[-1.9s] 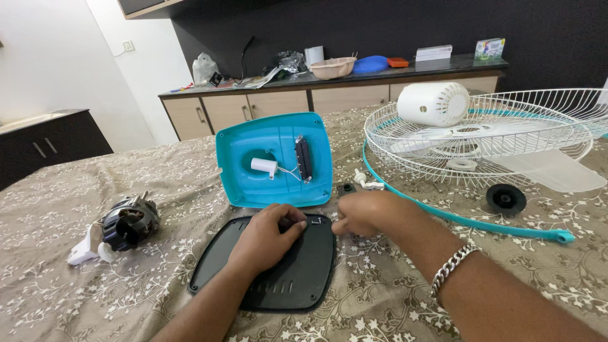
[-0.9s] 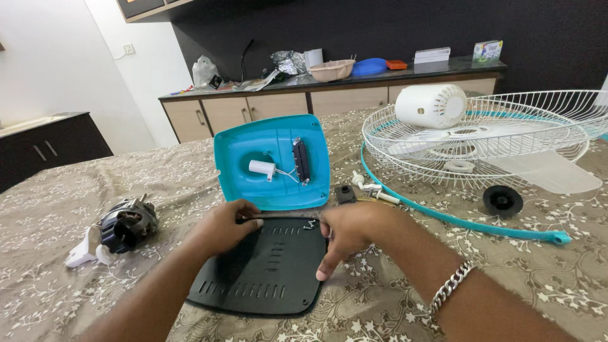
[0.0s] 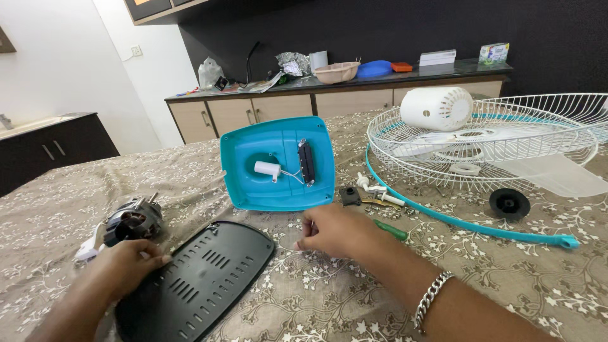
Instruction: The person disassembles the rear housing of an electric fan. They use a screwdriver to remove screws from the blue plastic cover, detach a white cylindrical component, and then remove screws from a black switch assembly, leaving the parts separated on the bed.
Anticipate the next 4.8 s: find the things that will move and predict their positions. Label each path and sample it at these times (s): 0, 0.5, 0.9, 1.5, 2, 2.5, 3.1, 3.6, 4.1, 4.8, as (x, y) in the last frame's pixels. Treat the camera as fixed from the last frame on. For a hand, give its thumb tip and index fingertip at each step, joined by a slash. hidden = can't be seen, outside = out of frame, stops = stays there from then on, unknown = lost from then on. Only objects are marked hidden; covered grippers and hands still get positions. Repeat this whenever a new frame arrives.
black vented cover plate: (198, 283) (170, 286) (168, 282) (155, 279) (144, 281) (155, 286) stops
blue plastic fan base housing: (278, 163) (278, 163) (278, 163) (278, 163) (278, 163) (278, 163) (284, 164) (278, 176) stops
green-handled screwdriver: (388, 229) (386, 228) (384, 227) (365, 212) (348, 213) (326, 205) (328, 211) (327, 198) (295, 192) (287, 228)
white cylindrical capacitor with wires: (267, 169) (267, 169) (267, 169) (267, 169) (267, 169) (267, 169) (267, 169) (267, 169) (267, 169) (275, 188)
left hand: (170, 260)/(160, 259) (125, 277)/(117, 283) (123, 276)/(105, 283) (243, 263)/(244, 238) (227, 258)/(232, 240) (239, 203)/(212, 187) (246, 195)/(249, 194) (238, 187)/(246, 190) (267, 208)/(240, 174) (283, 211)/(269, 187)
right hand: (299, 249)/(313, 236) (325, 227)/(339, 219) (361, 231)/(377, 216) (359, 215)/(369, 212) (340, 209)/(351, 214) (326, 219)/(330, 215) (319, 215)/(321, 208) (318, 204)/(320, 198) (295, 203)/(306, 202) (289, 220)/(278, 219)

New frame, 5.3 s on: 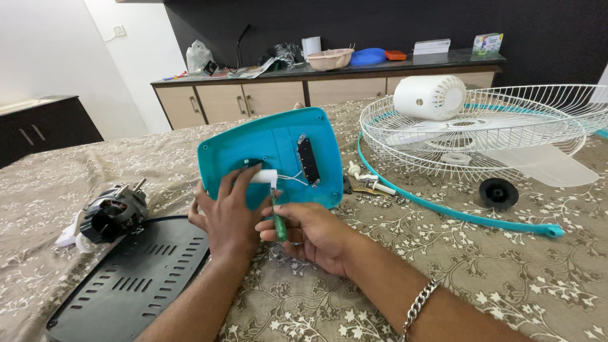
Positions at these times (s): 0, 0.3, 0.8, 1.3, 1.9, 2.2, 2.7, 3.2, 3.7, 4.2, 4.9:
blue plastic fan base housing: (271, 162) (270, 162) (269, 163) (274, 162) (286, 161) (280, 160) stops
green-handled screwdriver: (277, 218) (280, 217) (280, 219) (284, 217) (295, 196) (298, 200) (294, 192) (288, 194) hidden hidden hidden
left hand: (279, 198)/(256, 169) (277, 198)/(255, 170) (276, 197)/(252, 171) (272, 202)/(260, 170) (237, 196)/(241, 180) (237, 178)/(213, 167) (216, 175)/(214, 168) (216, 177)/(215, 168) (217, 176)/(216, 169) (215, 175)/(209, 167) (259, 197)/(249, 174)
right hand: (282, 207)/(268, 215) (278, 207)/(271, 216) (275, 207)/(270, 217) (280, 199)/(285, 202) (283, 201)/(290, 201) (287, 198)/(296, 189) (290, 199)/(294, 194) (268, 198)/(289, 187) (262, 216)/(252, 187) (276, 214)/(250, 203) (277, 217)/(263, 201)

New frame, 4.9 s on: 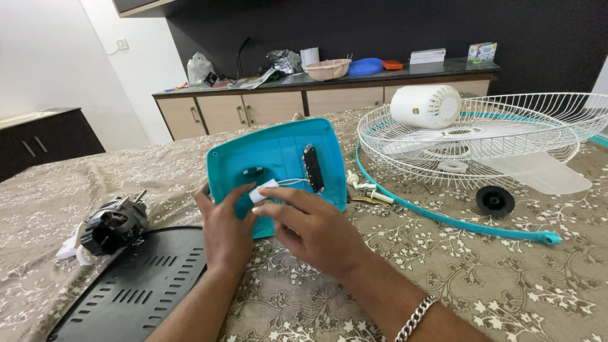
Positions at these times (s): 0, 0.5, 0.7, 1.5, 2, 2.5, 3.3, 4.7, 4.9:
blue plastic fan base housing: (277, 175) (277, 175) (277, 174) (276, 175) (279, 175) (278, 175) (279, 176) (290, 177) (289, 177)
green-handled screwdriver: hidden hidden hidden hidden hidden (271, 204) (273, 201) (294, 199) (297, 195)
left hand: (259, 207)/(249, 185) (259, 200)/(250, 183) (261, 202)/(248, 186) (253, 203)/(247, 185) (253, 205)/(250, 184) (256, 204)/(250, 184) (262, 202)/(251, 184) (273, 204)/(259, 185) (271, 204)/(260, 188)
right hand: (276, 228)/(262, 212) (276, 231)/(261, 216) (277, 227)/(263, 218) (272, 225)/(251, 201) (278, 234)/(255, 217) (274, 235)/(260, 221) (275, 213)/(267, 190) (288, 210)/(291, 199) (288, 208)/(297, 194)

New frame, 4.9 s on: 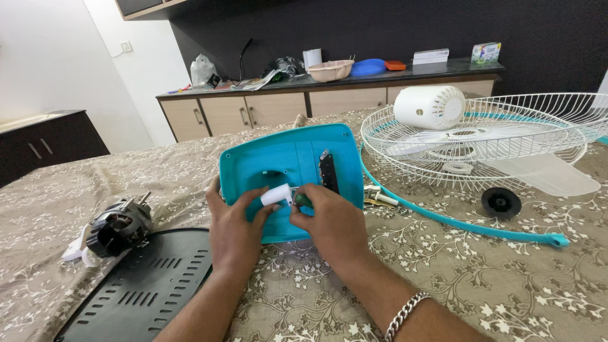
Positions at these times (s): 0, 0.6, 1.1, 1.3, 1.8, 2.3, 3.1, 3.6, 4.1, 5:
blue plastic fan base housing: (292, 181) (286, 180) (285, 183) (285, 183) (285, 183) (285, 183) (285, 183) (285, 183) (285, 183) (258, 183)
green-handled screwdriver: (300, 199) (305, 203) (318, 197) (326, 194) (318, 203) (312, 208) (308, 211) (302, 225) (323, 192) (347, 199)
white cylindrical capacitor with wires: (275, 195) (276, 191) (291, 195) (304, 191) (298, 204) (296, 209) (299, 209) (299, 231) (317, 195) (352, 210)
left hand: (274, 207)/(263, 192) (276, 206)/(261, 188) (281, 213)/(278, 183) (281, 215)/(282, 184) (275, 208)/(275, 195) (277, 210)/(276, 195) (256, 207)/(252, 202) (203, 246)/(193, 242) (198, 197)/(196, 204) (225, 204)/(203, 195)
right hand: (291, 211)/(301, 197) (289, 212)/(297, 202) (286, 205)/(290, 209) (300, 193)/(295, 190) (291, 206)/(282, 197) (285, 219)/(280, 199) (286, 220)/(296, 224) (303, 241)/(297, 222) (300, 196)/(315, 183) (342, 220)/(353, 197)

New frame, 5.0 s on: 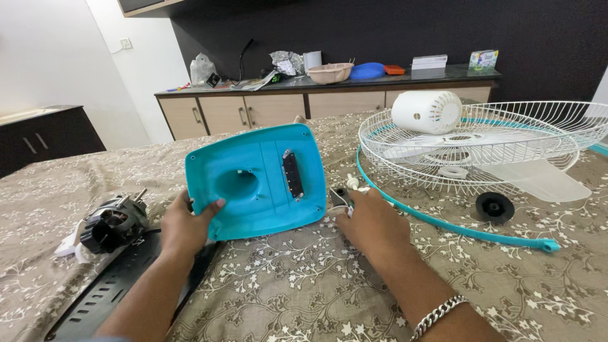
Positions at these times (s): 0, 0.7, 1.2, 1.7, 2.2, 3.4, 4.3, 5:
green-handled screwdriver: (344, 200) (336, 188) (303, 178) (312, 174) (304, 167) (293, 155) hidden (290, 164)
left hand: (222, 203)/(200, 193) (235, 188)/(200, 146) (285, 178)/(281, 152) (289, 169)/(284, 155) (290, 166)/(285, 156) (286, 165)/(283, 156) (281, 167)/(282, 153) (281, 166)/(277, 155)
right hand: (339, 221)/(350, 198) (351, 160)/(345, 177) (307, 187)/(305, 178) (302, 180)/(312, 170) (294, 173)/(308, 163) (280, 165)/(290, 145) (287, 173)/(271, 150) (276, 172)/(285, 149)

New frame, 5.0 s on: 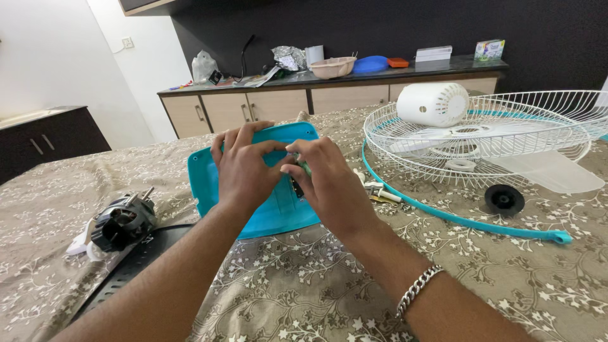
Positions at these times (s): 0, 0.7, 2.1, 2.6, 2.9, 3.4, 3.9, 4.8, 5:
green-handled screwdriver: (298, 160) hidden hidden hidden hidden hidden hidden (355, 155) (339, 174)
right hand: (284, 169)/(292, 145) (282, 162)/(268, 140) (284, 177)/(286, 156) (293, 172)/(277, 157) (301, 166)/(293, 154) (286, 172)/(281, 150) (291, 172)/(280, 161) (334, 156)/(339, 160) (322, 188)/(334, 185)

